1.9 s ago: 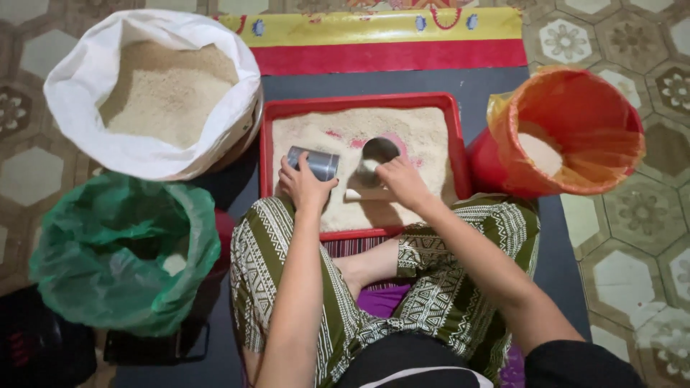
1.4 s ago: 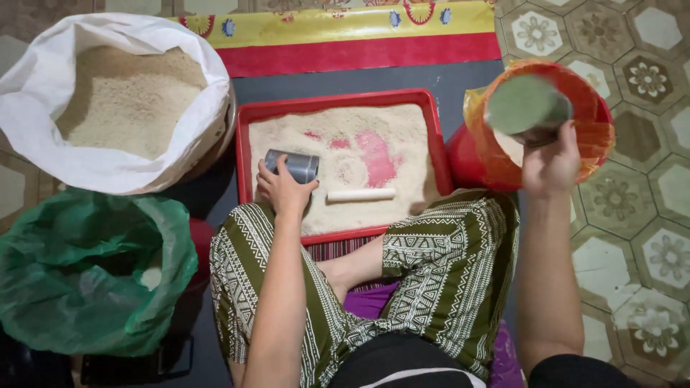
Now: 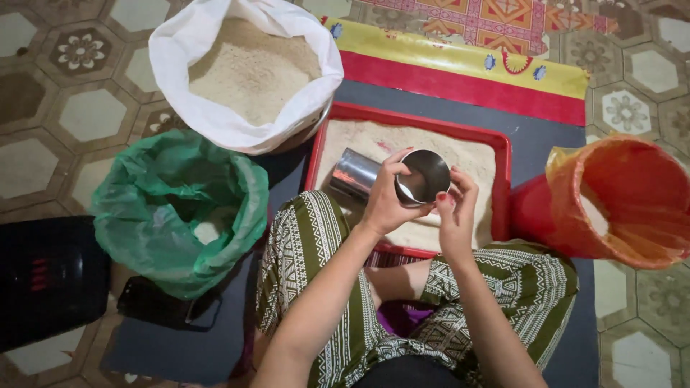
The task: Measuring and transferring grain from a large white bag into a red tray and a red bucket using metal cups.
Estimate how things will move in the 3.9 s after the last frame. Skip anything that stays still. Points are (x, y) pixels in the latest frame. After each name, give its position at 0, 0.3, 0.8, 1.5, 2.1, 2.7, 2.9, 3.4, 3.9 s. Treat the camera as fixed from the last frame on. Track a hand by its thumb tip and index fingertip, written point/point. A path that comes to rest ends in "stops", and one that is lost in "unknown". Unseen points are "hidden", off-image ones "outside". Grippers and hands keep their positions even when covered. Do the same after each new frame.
metal measuring cup: (422, 178) (428, 184) (439, 206) (282, 63) (286, 62) (260, 94) (267, 87) (249, 56) (399, 131)
left hand: (435, 206)/(410, 174) (443, 210)/(419, 168) (433, 203)/(430, 169) (318, 85)/(248, 62) (282, 86)/(294, 76) (270, 80)/(244, 76) (245, 68)/(243, 71) (229, 57)/(229, 49) (414, 141)/(395, 113)
right hand: (439, 193)/(451, 173) (463, 197)/(435, 188) (451, 208)/(461, 186) (395, 269)/(404, 250) (392, 264)/(399, 258) (394, 266)/(397, 261) (397, 266)/(400, 261) (396, 265)/(400, 261) (395, 267)/(399, 267)

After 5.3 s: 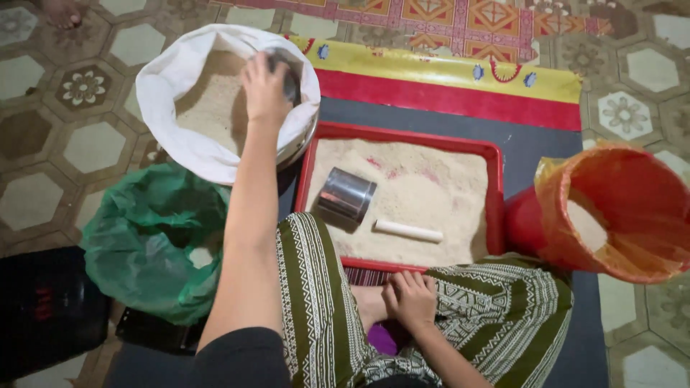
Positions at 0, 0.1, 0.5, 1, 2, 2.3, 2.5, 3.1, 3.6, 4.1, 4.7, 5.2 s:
metal measuring cup: (280, 73) (281, 76) (254, 122) (242, 104) (405, 165) (409, 170) (399, 156) (210, 75) (253, 104) (249, 103) (223, 86) (349, 105)
left hand: (289, 95)/(283, 71) (294, 94)/(294, 82) (270, 125)/(254, 102) (213, 90)/(227, 96) (414, 190)/(419, 157) (413, 195)/(429, 181) (403, 187)/(412, 166) (237, 98)/(216, 67) (267, 120)/(254, 91) (225, 96)/(232, 102) (198, 87)/(207, 90) (340, 109)/(316, 87)

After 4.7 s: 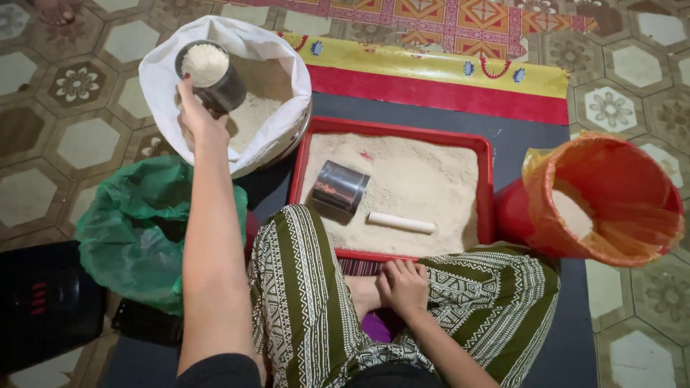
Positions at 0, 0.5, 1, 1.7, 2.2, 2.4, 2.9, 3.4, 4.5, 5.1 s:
metal measuring cup: (211, 78) (338, 95) (404, 158) (267, 62) (218, 125) (221, 125) (194, 103) (235, 118) (217, 82) (364, 129)
left hand: (186, 78)/(196, 83) (327, 98)/(304, 77) (411, 181)/(422, 157) (274, 104)/(291, 83) (223, 147)/(215, 114) (228, 147)/(215, 113) (227, 111)/(191, 85) (255, 118)/(223, 104) (190, 81)/(207, 86) (378, 137)/(350, 107)

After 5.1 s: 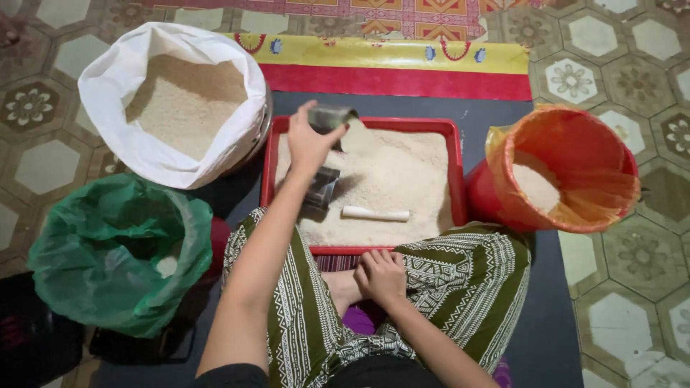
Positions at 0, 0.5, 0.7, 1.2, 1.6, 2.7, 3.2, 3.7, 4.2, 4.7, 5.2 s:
metal measuring cup: (331, 123) (341, 129) (348, 132) (191, 101) (193, 123) (194, 123) (186, 128) (177, 125) (193, 109) (188, 126) (170, 67)
left hand: (345, 130)/(315, 102) (352, 157)/(357, 129) (351, 161)/(361, 135) (227, 121)/(177, 103) (160, 139)/(140, 121) (153, 139)/(132, 123) (145, 138)/(123, 122) (149, 139)/(127, 124) (145, 140)/(122, 122) (151, 143)/(126, 124) (152, 149)/(127, 127)
right hand: (361, 263)/(364, 264) (361, 264)/(364, 263) (362, 264)/(365, 264) (361, 264)/(364, 258) (323, 184)/(320, 172) (210, 136)/(188, 112) (198, 140)/(178, 105) (197, 136)/(155, 106) (205, 131)/(201, 91) (184, 117)/(205, 110) (201, 61)/(202, 68)

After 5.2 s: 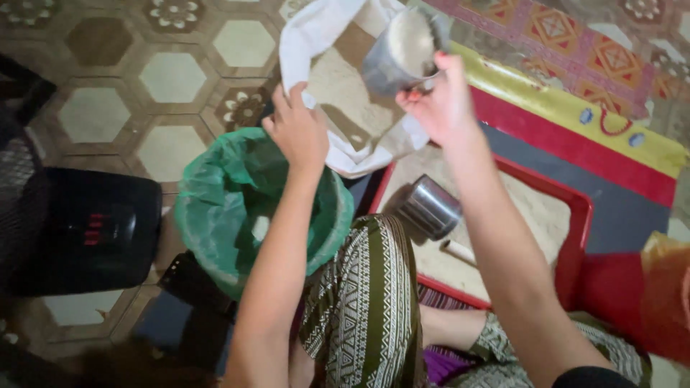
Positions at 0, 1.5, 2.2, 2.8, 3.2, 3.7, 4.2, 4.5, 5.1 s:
metal measuring cup: (403, 52) (450, 84) (351, 108) (360, 94) (479, 94) (529, 194) (529, 200) (511, 161) (379, 79)
left hand: (310, 114)/(303, 84) (309, 108)/(299, 78) (301, 108)/(293, 75) (303, 106)/(293, 75) (313, 112)/(298, 80) (309, 111)/(298, 79) (306, 109)/(294, 77) (307, 107)/(294, 76) (303, 100)/(287, 67)
right hand: (438, 59)/(408, 58) (422, 122)/(468, 81) (342, 119)/(356, 88) (372, 80)/(371, 92) (517, 100)/(479, 84) (507, 210)/(547, 182) (504, 228)/(523, 201) (481, 190)/(528, 163) (379, 93)/(374, 64)

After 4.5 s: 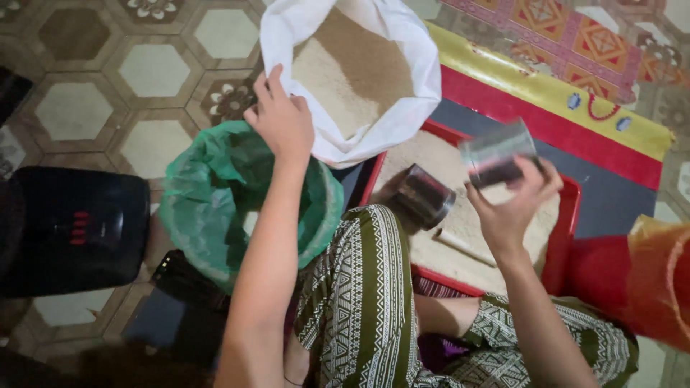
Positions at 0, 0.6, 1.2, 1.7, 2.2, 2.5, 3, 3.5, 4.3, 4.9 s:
metal measuring cup: (499, 154) (368, 70) (344, 104) (343, 75) (465, 138) (521, 214) (528, 206) (579, 217) (311, 62) (346, 85)
right hand: (469, 183)/(515, 156) (366, 85)/(361, 55) (329, 97)/(360, 104) (361, 69)/(356, 95) (497, 142)/(468, 142) (524, 226)/(543, 219) (504, 227)/(556, 204) (543, 228)/(606, 221) (320, 88)/(324, 43) (341, 111)/(358, 65)

